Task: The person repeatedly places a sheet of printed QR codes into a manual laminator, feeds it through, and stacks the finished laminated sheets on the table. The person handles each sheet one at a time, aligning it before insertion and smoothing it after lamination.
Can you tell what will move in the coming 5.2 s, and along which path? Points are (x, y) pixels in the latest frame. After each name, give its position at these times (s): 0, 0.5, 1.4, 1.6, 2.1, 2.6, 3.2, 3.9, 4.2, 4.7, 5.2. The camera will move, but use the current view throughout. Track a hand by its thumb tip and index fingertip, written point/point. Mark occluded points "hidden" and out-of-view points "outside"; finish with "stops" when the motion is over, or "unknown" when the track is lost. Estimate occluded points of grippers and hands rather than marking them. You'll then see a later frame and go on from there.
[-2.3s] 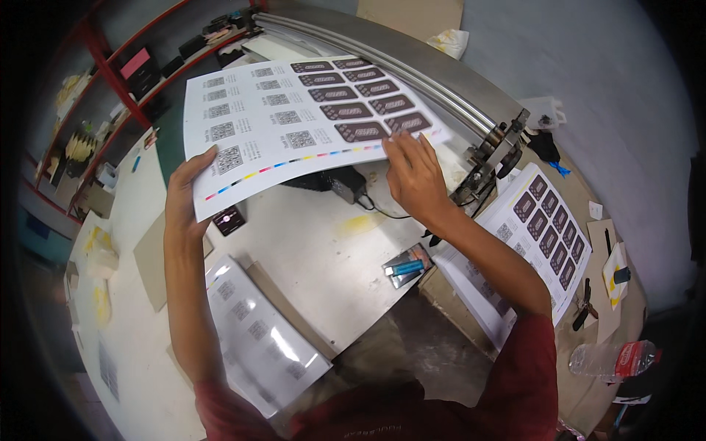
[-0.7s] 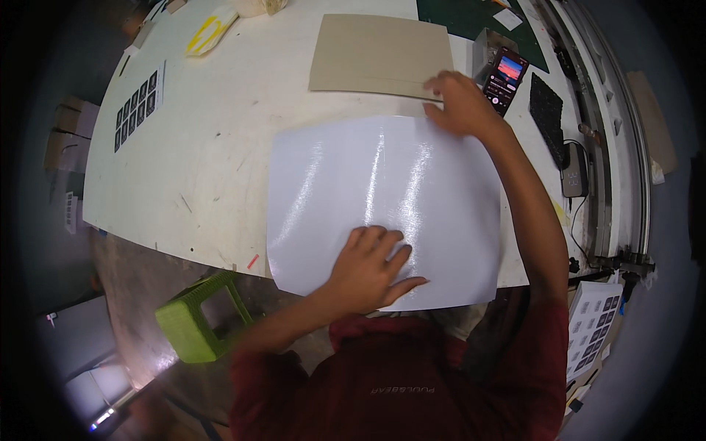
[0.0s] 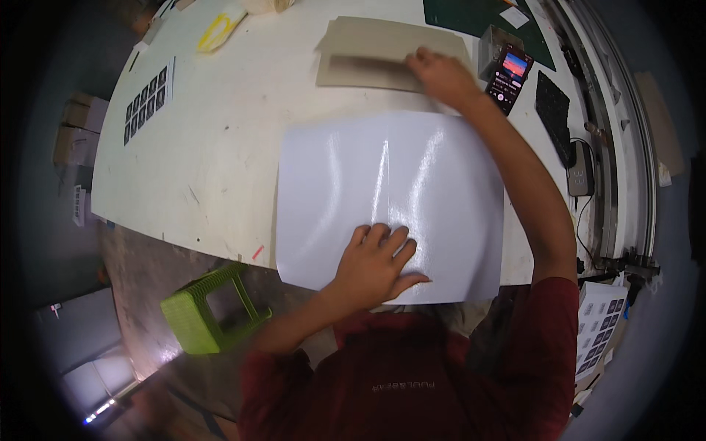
glossy printed QR code sheet: (388, 204) (389, 223) (387, 214) (390, 218) (375, 214) (375, 216) (376, 214) (378, 216) (380, 213) (352, 243) (451, 197)
brown cardboard sheet: (395, 44) (525, 131) (565, 169) (510, 195) (461, 201) (457, 203) (453, 208) (447, 215) (447, 212) (447, 212) hidden
left hand: (421, 278)/(411, 246) (391, 268)/(389, 239) (390, 311)/(415, 267) (393, 318)/(400, 255) (384, 273)/(382, 244) (393, 277)/(385, 243) (391, 279)/(396, 246) (392, 277)/(396, 247) (390, 286)/(393, 246) (371, 292)/(289, 262) (438, 277)/(404, 204)
right hand: (425, 74)/(417, 61) (580, 169)/(587, 154) (599, 239)/(607, 219) (571, 231)/(573, 211) (521, 226)/(522, 209) (516, 226)/(518, 210) (513, 224)/(515, 209) (510, 226)/(517, 211) (452, 253)/(456, 227) (453, 257)/(454, 230) (400, 233)/(394, 183)

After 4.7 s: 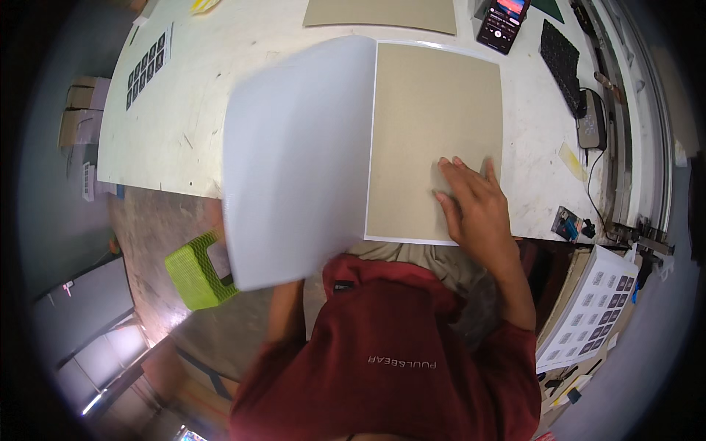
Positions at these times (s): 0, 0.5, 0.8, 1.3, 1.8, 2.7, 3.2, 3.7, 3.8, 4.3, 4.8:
glossy printed QR code sheet: (320, 160) (439, 126) (429, 139) (427, 140) (442, 142) stops
left hand: (346, 222)/(255, 181) (428, 215)/(390, 134) (423, 219)/(386, 137) (418, 204)/(382, 133) (360, 131)/(339, 107) (383, 247)/(430, 172) (447, 246)/(485, 222) (470, 270)/(505, 227) (487, 266)/(520, 222) (575, 222)/(598, 202) (640, 170)/(639, 154)
right hand: (444, 193)/(445, 162) (383, 162)/(377, 110) (397, 167)/(401, 116) (441, 173)/(468, 115) (467, 171)/(501, 137) (596, 343)/(599, 358) (578, 352)/(570, 371) (575, 371)/(575, 372) (579, 370)/(577, 365) (599, 423)/(602, 421) (679, 268)/(680, 269)

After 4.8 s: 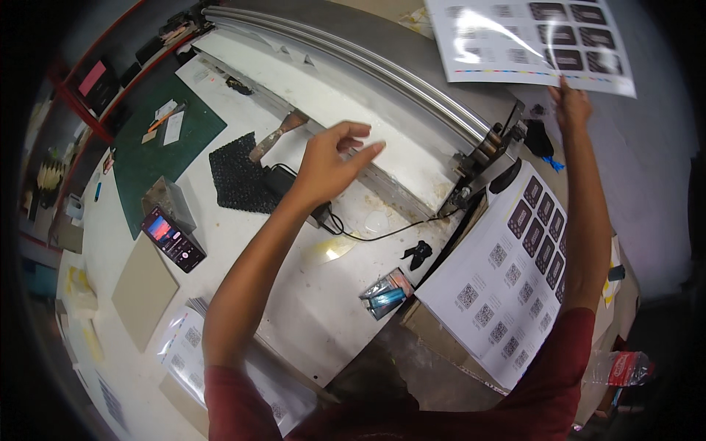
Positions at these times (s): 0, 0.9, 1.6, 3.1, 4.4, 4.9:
glossy printed QR code sheet: (529, 33) (256, 117) (202, 348) (212, 404) stops
brown cardboard sheet: (143, 291) (143, 291) hidden (110, 291) (233, 366) (223, 387)
left hand: (376, 149)/(364, 130) (134, 194)/(152, 170) (141, 433)/(116, 415) (266, 418)/(245, 412) (254, 434)/(225, 423) (255, 433)/(229, 422)
right hand: (559, 75)/(561, 73) (378, 161)/(371, 132) (128, 327)/(111, 312) (129, 282)/(113, 280) (244, 362)/(236, 334) (248, 360)/(239, 333)

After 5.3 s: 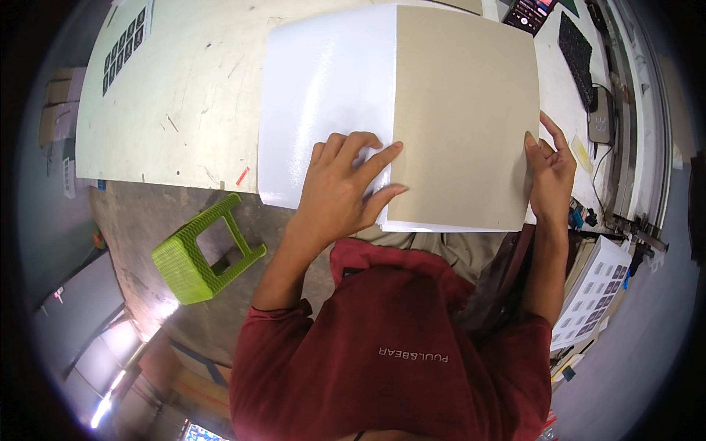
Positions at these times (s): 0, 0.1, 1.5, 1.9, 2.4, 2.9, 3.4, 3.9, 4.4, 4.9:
glossy printed QR code sheet: (379, 110) (379, 112) (458, 109) (449, 119) (440, 123) stops
glossy printed QR code sheet: (591, 293) (591, 293) (591, 293) (591, 293) (591, 293) (591, 293) (569, 287) (646, 341) (680, 230) (656, 145)
left hand: (398, 189)/(398, 147) (398, 188)/(398, 147) (445, 180)/(403, 102) (442, 191)/(393, 110) (426, 172)/(387, 103) (326, 128)/(312, 90) (316, 78)/(305, 45) (564, 90)/(591, 68) (650, 157)/(643, 140) (644, 111)/(635, 98)
right hand: (526, 138)/(533, 117) (528, 139)/(536, 121) (402, 128)/(393, 73) (423, 198)/(421, 137) (452, 204)/(485, 146) (587, 294)/(597, 305) (576, 334)/(572, 347) (613, 374)/(612, 374) (673, 256)/(671, 253) (664, 259)/(664, 262)

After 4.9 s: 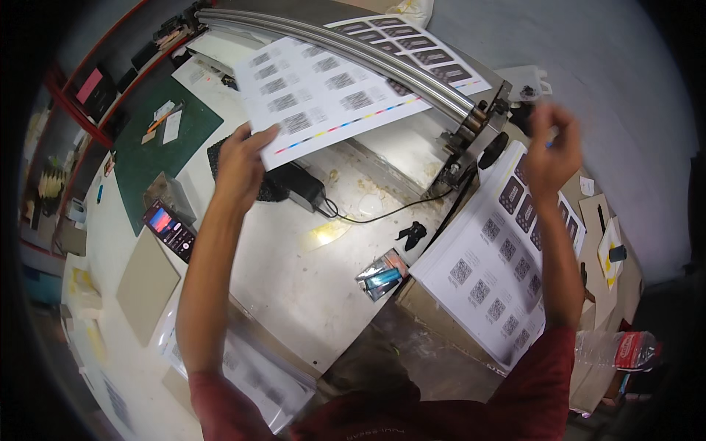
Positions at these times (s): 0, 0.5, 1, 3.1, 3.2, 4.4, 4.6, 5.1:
glossy printed QR code sheet: (353, 79) (191, 202) (188, 369) hidden hidden (208, 381) stops
brown cardboard sheet: (147, 284) hidden hidden (229, 339) (229, 340) (218, 359) (219, 360) (215, 365)
left hand: (275, 124)/(276, 118) (86, 303)/(87, 259) (137, 414)/(110, 391) unknown
right hand: (524, 111)/(530, 111) (345, 210)/(325, 191) (137, 294)/(122, 275) (240, 316)/(240, 289) (240, 316)/(240, 289) (243, 316)/(240, 292) (246, 317)/(242, 295) (258, 388)/(236, 368)

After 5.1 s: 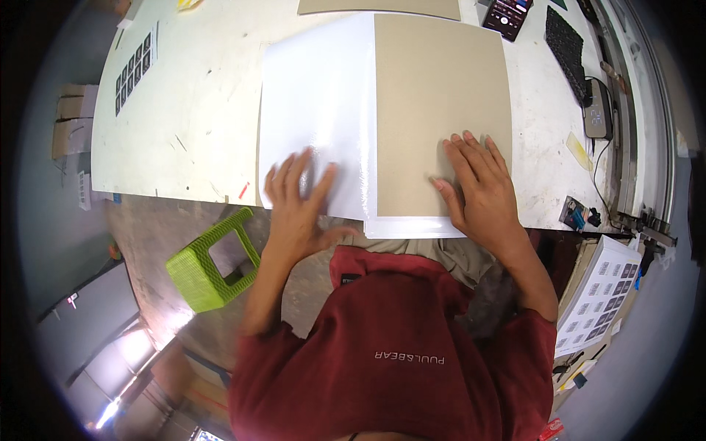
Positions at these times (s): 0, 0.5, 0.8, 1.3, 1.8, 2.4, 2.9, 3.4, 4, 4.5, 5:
glossy printed QR code sheet: (362, 116) (353, 125) (316, 144) (440, 117) (435, 123) (444, 123) (462, 143) stops
glossy printed QR code sheet: (599, 293) (599, 293) (599, 293) (599, 293) (599, 293) (599, 293) (579, 293) (651, 343) (692, 218) (673, 146) hidden
left hand: (347, 218)/(331, 164) (322, 217)/(276, 186) (302, 192)/(211, 196) (431, 182)/(385, 104) (428, 187)/(382, 108) (380, 158)/(353, 103) (315, 108)/(304, 79) outside (646, 142)/(645, 126) (640, 99)/(629, 87) unknown
right hand: (441, 181)/(450, 143) (447, 188)/(455, 150) (452, 188)/(456, 150) (401, 167)/(388, 97) (416, 198)/(412, 137) (496, 270)/(519, 226) (589, 327)/(577, 348) (610, 392)/(611, 393) (685, 247)/(684, 249) (676, 254)/(677, 256) (659, 192)/(671, 185)

